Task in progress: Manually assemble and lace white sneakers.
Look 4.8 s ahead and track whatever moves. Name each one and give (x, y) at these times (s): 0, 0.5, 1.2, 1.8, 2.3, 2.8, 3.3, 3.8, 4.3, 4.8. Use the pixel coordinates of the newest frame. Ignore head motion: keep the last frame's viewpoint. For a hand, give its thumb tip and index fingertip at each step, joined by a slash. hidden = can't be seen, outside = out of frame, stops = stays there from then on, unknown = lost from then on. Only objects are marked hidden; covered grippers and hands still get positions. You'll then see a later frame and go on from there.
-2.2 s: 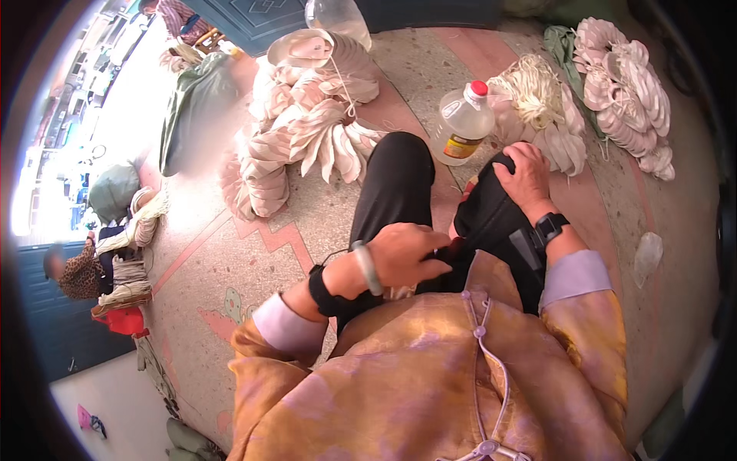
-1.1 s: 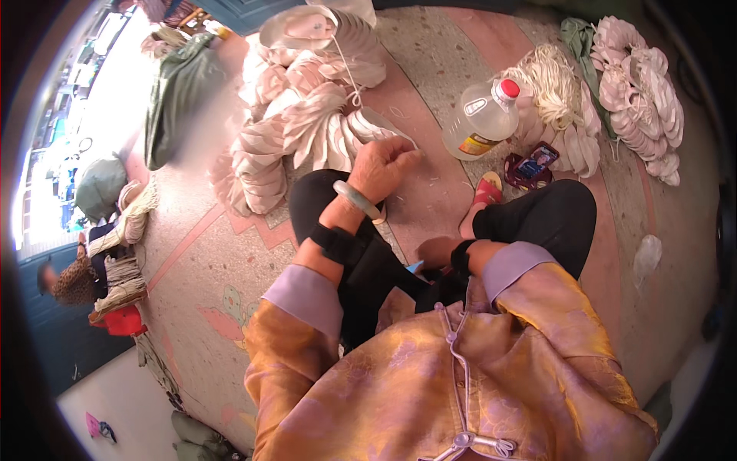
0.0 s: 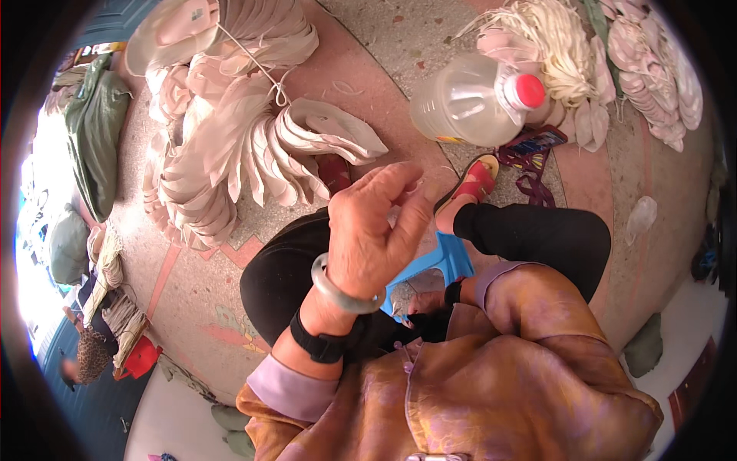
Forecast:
clear plastic jug with red cap and string on its neck: (474, 100) (474, 100) (472, 101) (469, 102) (459, 109) (432, 114) (365, 155) (371, 146) (376, 151) (376, 151)
blue plastic stool: (428, 270) (402, 251) (406, 261) stops
long nested stack of white shoe uppers: (263, 115) (263, 115) (263, 115) (263, 115) (251, 103) (244, 114) (237, 125) (221, 85) (213, 111) (247, 115)
white tying string: (274, 85) (274, 85) (274, 85) (274, 85) (274, 85) (274, 85) (274, 85) (235, 114) (243, 129) (267, 120)
left hand: (427, 189)/(420, 176) (359, 103)/(359, 103) (326, 139)/(328, 136) (389, 137)/(381, 120) (361, 184)/(364, 155) (333, 172)/(331, 168) (259, 206)/(254, 199) (242, 149)/(238, 118) (252, 188)/(245, 183) (282, 146)/(262, 132)
right hand: (522, 343)/(519, 335) (391, 262)/(397, 261) (505, 98)/(523, 66) (497, 106)/(520, 82) (475, 119)/(496, 102) (440, 133)/(452, 112) (369, 187)/(374, 160) (368, 153)/(377, 110) (398, 123)/(414, 113) (380, 80)/(382, 82)

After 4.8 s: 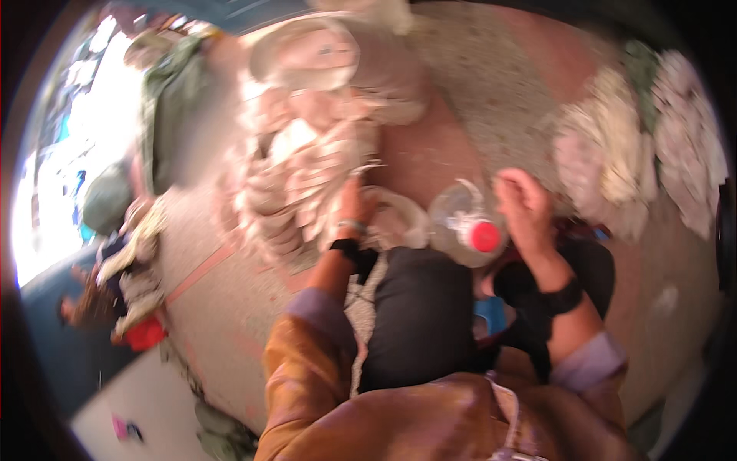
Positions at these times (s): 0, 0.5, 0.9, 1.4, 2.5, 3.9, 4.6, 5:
long nested stack of white shoe uppers: (340, 156) (336, 146) (327, 131) (301, 202) (370, 184) (347, 206) (322, 213) (329, 285)
white tying string: (364, 168) (311, 149) (249, 130) (227, 263) (329, 278) (393, 281) (371, 277) (428, 274)
left hand: (372, 196)/(355, 177) (312, 197)/(316, 210) (216, 124)/(215, 152) (213, 244)/(211, 266) (369, 311)/(368, 303) (267, 356)/(265, 343) (308, 399)/(307, 367) (275, 360)/(280, 350)
right hand: (499, 179)/(497, 180) (481, 179)/(489, 181) (485, 174)/(492, 179) (504, 173)/(508, 177) (343, 343)/(338, 276) (325, 333)/(328, 320) (320, 319)/(325, 306) (342, 323)/(346, 317)

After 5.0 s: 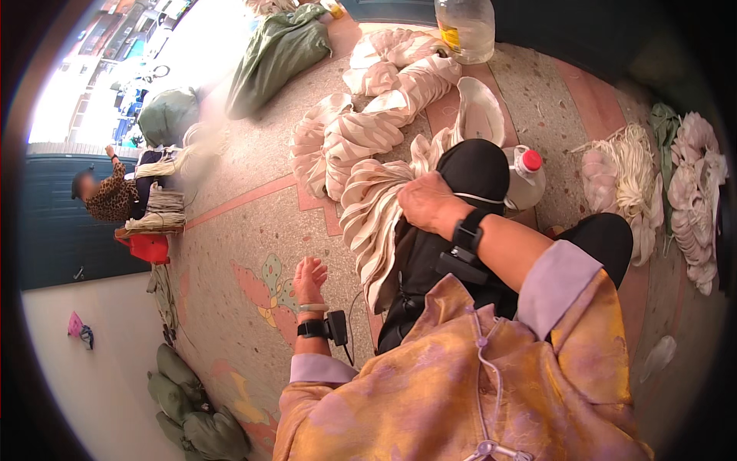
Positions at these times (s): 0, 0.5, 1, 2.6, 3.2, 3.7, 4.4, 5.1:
long nested stack of white shoe uppers: (391, 202) (402, 191) (418, 172) (409, 175) (410, 158) (408, 167) (425, 146) (414, 179)
white tying string: (484, 199) (524, 213) (536, 225) (523, 212) stops
left hand: (307, 258)/(313, 256) (335, 197)/(362, 194) (361, 167)/(380, 174) (369, 198)/(391, 201) (383, 195)/(399, 207) (372, 199)/(390, 211) (369, 186)/(391, 205) (373, 239)/(395, 249)
right hand: (411, 206)/(414, 206) (442, 190)/(451, 199) (461, 194)/(471, 205) (439, 178)/(446, 183) (457, 168)/(465, 161) (420, 254)/(425, 211) (421, 173)/(438, 143) (425, 186)/(428, 168)

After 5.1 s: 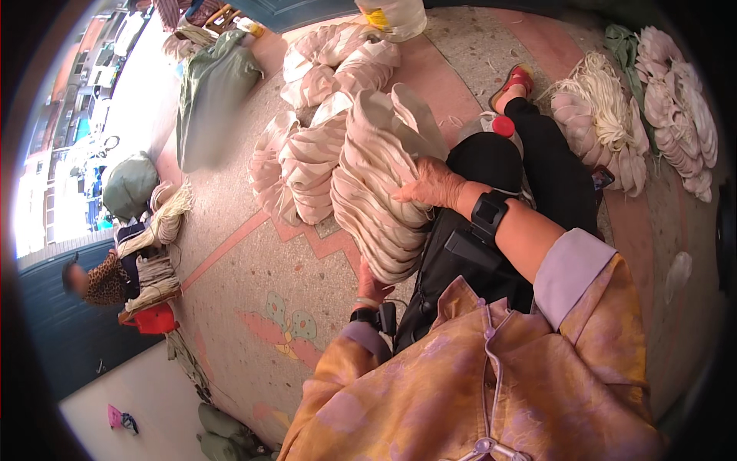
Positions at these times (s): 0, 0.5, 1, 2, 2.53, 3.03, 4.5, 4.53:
long nested stack of white shoe uppers: (383, 184) (388, 181) (395, 163) (373, 151) (348, 168) (360, 172) (379, 167) (375, 166)
left hand: (362, 255)/(387, 256) (341, 233)/(330, 226) (357, 150)/(332, 129) (317, 164)/(299, 145) (299, 186)/(280, 174) (324, 196)/(302, 182) (330, 196)/(316, 168) (329, 196)/(314, 168)
right hand: (395, 194)/(393, 172) (399, 208)/(407, 190) (391, 219)/(398, 204) (366, 203)/(370, 202) (351, 216)/(358, 208) (358, 209)/(360, 206) (379, 201)/(386, 203) (378, 201)/(385, 203)

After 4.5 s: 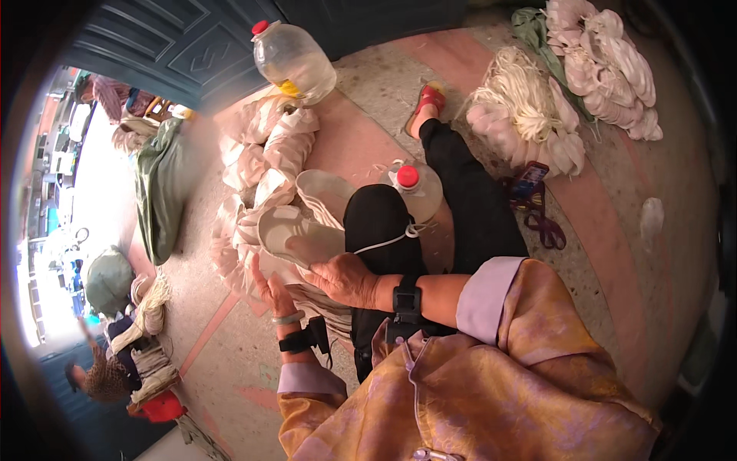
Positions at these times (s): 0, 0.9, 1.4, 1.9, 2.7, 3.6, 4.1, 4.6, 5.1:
long nested stack of white shoe uppers: (305, 242) (315, 246) (290, 266) (307, 282) (300, 271) (286, 268) stops
single white mesh sneaker upper: (299, 234) (309, 246) (307, 228) (301, 227) (307, 224) (403, 203) (412, 208) (418, 206) (397, 210)
left hand: (277, 274)/(259, 252) (304, 260)/(275, 247) (311, 256)/(310, 258) (299, 293)/(300, 293) (340, 288)/(345, 287) (385, 304)/(373, 290) (390, 271)/(374, 250) (381, 246)/(370, 255) (355, 142)/(352, 148)
right hand: (309, 277)/(318, 275) (330, 298)/(332, 289) (333, 268)/(333, 266) (319, 238)/(320, 239) (316, 254)/(323, 252) (430, 174)/(414, 164) (442, 185)/(426, 178) (449, 184)/(431, 181) (405, 217)/(391, 196)

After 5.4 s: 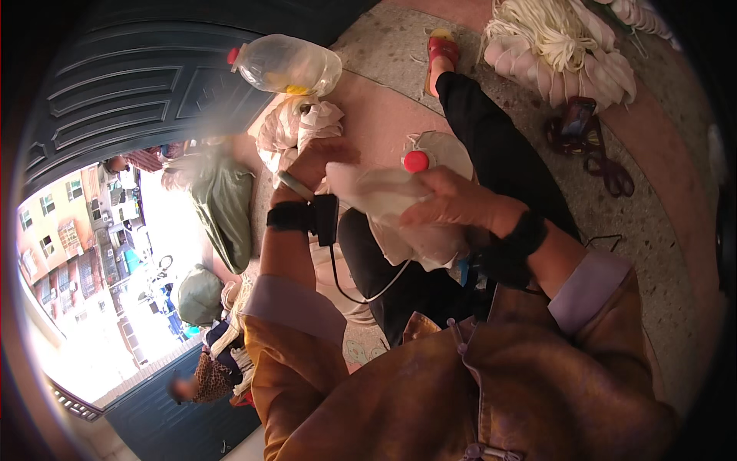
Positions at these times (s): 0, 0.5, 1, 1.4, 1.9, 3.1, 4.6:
single white mesh sneaker upper: (397, 213) (424, 183) (436, 222) (376, 233) (371, 235) (422, 221) (443, 186)
left hand: (349, 150)/(352, 152) (416, 233)/(396, 214) (389, 255)/(382, 236) (360, 274)/(358, 260) (354, 266)/(363, 261) (392, 253)/(400, 251) (434, 211)/(428, 208)
right hand: (405, 222)/(396, 201) (440, 159)/(432, 159) (431, 101)/(432, 121) (407, 138)/(417, 141) (429, 147)/(436, 154) (456, 128)/(454, 135) (474, 191)/(481, 184)

